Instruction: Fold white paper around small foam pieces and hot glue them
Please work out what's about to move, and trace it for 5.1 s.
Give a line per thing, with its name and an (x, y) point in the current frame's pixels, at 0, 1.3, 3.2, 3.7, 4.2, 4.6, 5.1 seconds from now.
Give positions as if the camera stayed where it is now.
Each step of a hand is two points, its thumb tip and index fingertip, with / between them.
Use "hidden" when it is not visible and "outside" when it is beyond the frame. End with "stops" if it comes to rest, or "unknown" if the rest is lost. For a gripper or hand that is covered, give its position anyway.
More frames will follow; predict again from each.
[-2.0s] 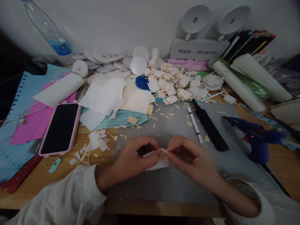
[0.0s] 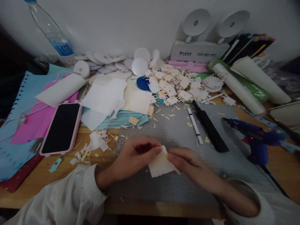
white paper with yellow foam piece: (162, 162) (158, 152) (161, 151) (159, 151) (159, 146) (160, 144) (160, 144)
blue hot glue gun: (256, 136) (256, 136) (256, 136) (256, 136) (291, 110) (202, 130) (195, 134)
left hand: (162, 149)/(163, 152) (158, 141)/(153, 143) (159, 143)/(157, 146) (155, 144)/(158, 144) (154, 141)/(159, 140) stops
right hand: (165, 155)/(175, 171) (168, 147)/(168, 154) (201, 162)/(198, 157) (251, 148)/(267, 149) (241, 120)/(267, 118) (195, 135)/(198, 132) (190, 137)/(193, 129)

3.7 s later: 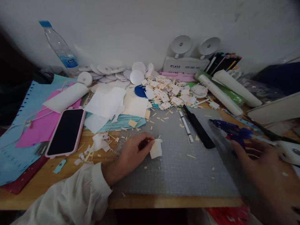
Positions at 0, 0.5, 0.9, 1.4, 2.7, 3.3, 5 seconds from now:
white paper with yellow foam piece: (156, 148) (156, 144) (157, 143) (157, 142) (157, 142) (156, 142) (159, 151)
blue hot glue gun: (236, 132) (252, 110) (192, 129) (186, 132) (183, 136) (184, 139) hidden
right hand: (232, 143)/(244, 143) (220, 119)/(239, 117) (186, 134)/(189, 131) (182, 136)/(185, 129) (183, 139)/(183, 134) (187, 141)/(186, 137) unknown

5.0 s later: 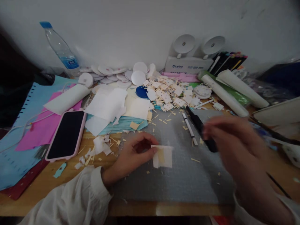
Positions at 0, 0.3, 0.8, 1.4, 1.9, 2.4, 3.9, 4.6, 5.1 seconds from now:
white paper with yellow foam piece: (162, 156) (165, 164) (162, 156) (160, 149) (162, 149) (160, 148) (159, 157) (163, 145) (164, 143)
left hand: (158, 149)/(156, 146) (159, 156)/(158, 150) (158, 152)/(159, 148) (156, 146)/(157, 146) (156, 149)/(161, 148) (159, 148)/(158, 143) (161, 146)/(158, 145) (158, 142)/(155, 144) (154, 137)/(154, 140)

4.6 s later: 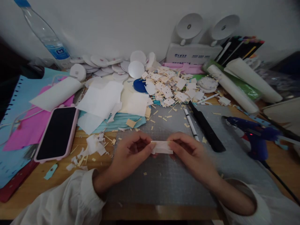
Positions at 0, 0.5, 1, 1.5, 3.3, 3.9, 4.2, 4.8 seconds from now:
blue hot glue gun: (254, 132) (254, 132) (254, 132) (254, 132) (281, 122) (191, 136) stops
left hand: (155, 144)/(152, 145) (151, 138)/(151, 141) (158, 156)/(161, 141) (155, 149)/(157, 136) (156, 151)/(156, 148) stops
right hand: (167, 144)/(167, 146) (168, 141)/(169, 143) (167, 140)/(169, 145) (167, 142)/(170, 145) (247, 130)/(262, 132) (189, 139)/(195, 135) (188, 140)/(192, 134) (191, 140)/(196, 139)

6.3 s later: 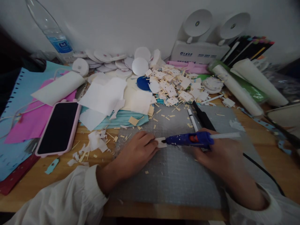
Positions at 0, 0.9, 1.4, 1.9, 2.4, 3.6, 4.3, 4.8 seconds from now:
white paper with yellow foam piece: (160, 143) (161, 141) (166, 144) (170, 150) (172, 154) (168, 157) (164, 160) (165, 153)
blue hot glue gun: (193, 139) (244, 137) (267, 146) (270, 146) (275, 147) stops
left hand: (159, 148)/(159, 146) (158, 147)/(160, 144) (158, 152)/(165, 147) (159, 157)/(168, 154) (159, 163)/(165, 157) (160, 167)/(160, 165) (162, 170)/(162, 170) (165, 160)/(161, 151)
right hand: (194, 141)/(194, 133) (220, 139)/(226, 138) (256, 152)/(266, 152) unknown

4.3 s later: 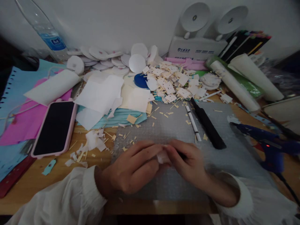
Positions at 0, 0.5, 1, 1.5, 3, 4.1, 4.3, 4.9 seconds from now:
white paper with yellow foam piece: (163, 157) (163, 150) (162, 149) (160, 154) (158, 142) (158, 138) (161, 140) (160, 140)
left hand: (161, 167)/(161, 167) (163, 157)/(160, 149) (163, 161)/(160, 142) (155, 150)/(159, 148) (156, 145)/(156, 136) (160, 148)/(156, 150) (157, 144)/(155, 151) (160, 143)/(157, 152)
right hand: (164, 145)/(175, 162) (170, 145)/(173, 162) (172, 148)/(169, 152) (170, 163)/(165, 147) (170, 147)/(167, 146) (164, 142)/(167, 149) (161, 149)/(167, 154) (173, 142)/(165, 138)

